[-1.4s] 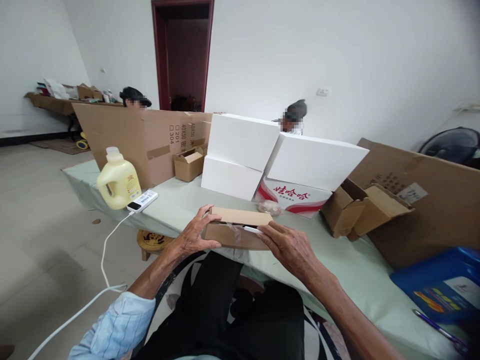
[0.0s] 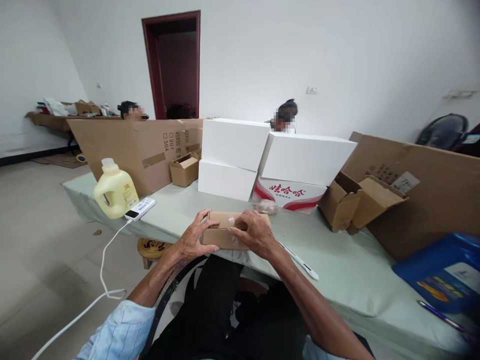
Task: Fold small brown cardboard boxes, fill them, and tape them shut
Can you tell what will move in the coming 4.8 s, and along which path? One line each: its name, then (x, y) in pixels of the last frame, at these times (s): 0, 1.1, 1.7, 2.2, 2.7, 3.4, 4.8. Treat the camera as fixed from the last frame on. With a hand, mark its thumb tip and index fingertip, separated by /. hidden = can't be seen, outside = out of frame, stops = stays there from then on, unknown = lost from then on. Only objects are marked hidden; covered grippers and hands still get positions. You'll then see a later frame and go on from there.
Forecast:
small brown cardboard box: (227, 231) (233, 228) (219, 223) (220, 221) (219, 219) (219, 221) (224, 221)
left hand: (216, 247)/(219, 225) (215, 237)/(219, 218) (203, 225)/(206, 209) (203, 225)/(210, 209) (202, 226)/(209, 209) (201, 226)/(209, 210) (206, 227)/(209, 207)
right hand: (229, 227)/(237, 229) (246, 223)/(247, 231) (282, 195)/(283, 200) (270, 200)/(272, 203) (269, 202)/(272, 202) (269, 203)/(280, 198) (268, 204)/(275, 195)

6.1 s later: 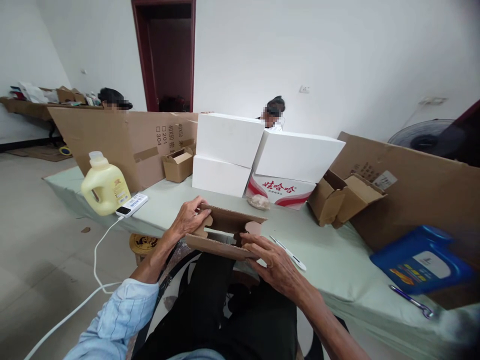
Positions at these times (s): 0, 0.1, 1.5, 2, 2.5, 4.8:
small brown cardboard box: (225, 234) (224, 234) (236, 235) (237, 234) (230, 249) (196, 298)
left hand: (209, 210)/(207, 210) (208, 210)/(205, 211) (207, 231)/(192, 206) (205, 245)/(199, 213) (195, 259)/(189, 233) unknown
right hand: (250, 256)/(241, 252) (249, 256)/(240, 252) (265, 241)/(269, 244) (266, 245)/(266, 243) (262, 272)/(255, 262) (274, 296)/(256, 293)

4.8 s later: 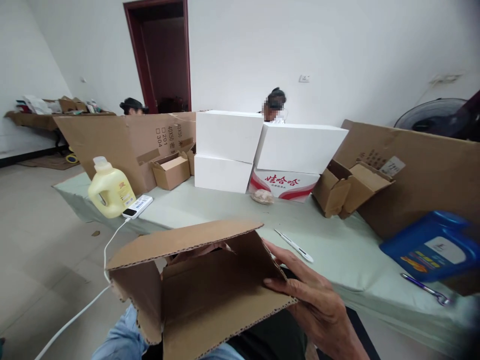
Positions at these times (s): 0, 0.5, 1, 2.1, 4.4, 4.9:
small brown cardboard box: (203, 290) (246, 233) (237, 253) outside (360, 187) (360, 187)
small brown cardboard box: (172, 171) (172, 171) (172, 171) (172, 171) (177, 168) (182, 169)
right hand: (278, 286)/(260, 283) (295, 247)/(292, 246) unknown

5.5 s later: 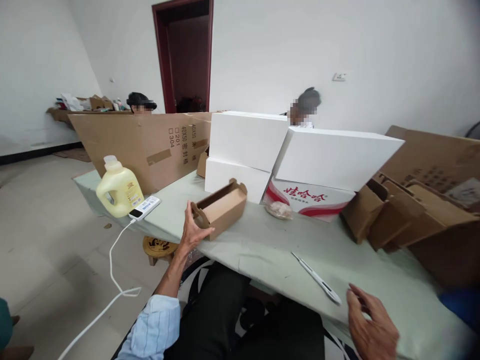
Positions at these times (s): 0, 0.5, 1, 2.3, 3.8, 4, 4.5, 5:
small brown cardboard box: (221, 209) (242, 260) (249, 263) (249, 252) (236, 246) stops
white utility knife: (319, 279) (319, 279) (319, 279) hidden (266, 249) (263, 248) stops
left hand: (213, 227)/(188, 199) (213, 267)/(209, 214) (213, 278)/(215, 226) (227, 257)/(225, 220) (216, 265)/(208, 240) stops
right hand: (346, 291)/(344, 287) (266, 276)/(280, 242) (275, 268)/(268, 257) (279, 251)/(277, 267) (272, 254)/(264, 246) (272, 254)/(267, 247) (272, 250)/(268, 247) (269, 246)/(270, 249)

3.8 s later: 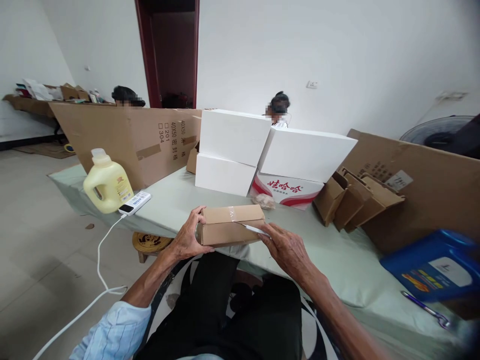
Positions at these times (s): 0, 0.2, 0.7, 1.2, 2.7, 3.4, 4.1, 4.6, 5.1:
white utility knife: (255, 230) (252, 230) (252, 227) (253, 226) (303, 254) stops
left hand: (212, 248)/(204, 225) (211, 249)/(204, 226) (211, 249)/(205, 227) (211, 249)/(205, 227) (207, 253)/(207, 214) (229, 220)/(233, 218) (231, 216)/(232, 223) (232, 223)/(231, 231) (226, 205)/(222, 208)
right hand: (260, 232)/(253, 227) (260, 232)/(256, 228) (260, 229)/(257, 228) (258, 226)/(259, 229) (252, 230)/(250, 220) (252, 220)/(245, 220) (251, 219)/(243, 220) (250, 219)/(244, 219) (253, 234)/(246, 233)

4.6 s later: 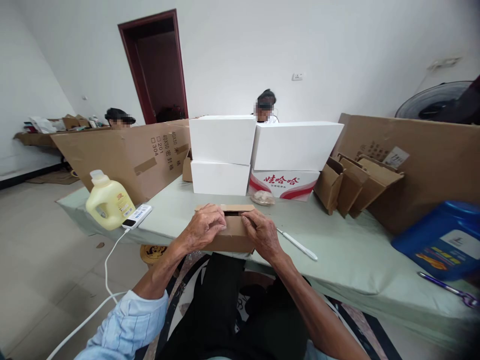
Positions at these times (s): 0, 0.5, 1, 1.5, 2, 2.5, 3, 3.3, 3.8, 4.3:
small brown cardboard box: (231, 229) (223, 233) (222, 239) (222, 240) (221, 239) (222, 239) (222, 240) (222, 241) (222, 245) (223, 251)
left hand: (224, 223)/(223, 231) (214, 206)/(212, 210) (220, 219)/(218, 216) (222, 224)/(220, 219) (221, 224)/(221, 216) (222, 236)/(222, 234) (223, 229)/(224, 237) (221, 227)/(220, 235) (219, 213)/(218, 218) (212, 200)/(207, 204)
right hand: (244, 217)/(238, 218) (246, 231)/(241, 231) (246, 241)/(243, 225) (245, 241)/(243, 227) (246, 240)/(244, 228) (246, 240)/(244, 228) (246, 240)/(243, 229) (246, 243)/(244, 231) (246, 248)/(244, 236) (247, 257)/(245, 243)

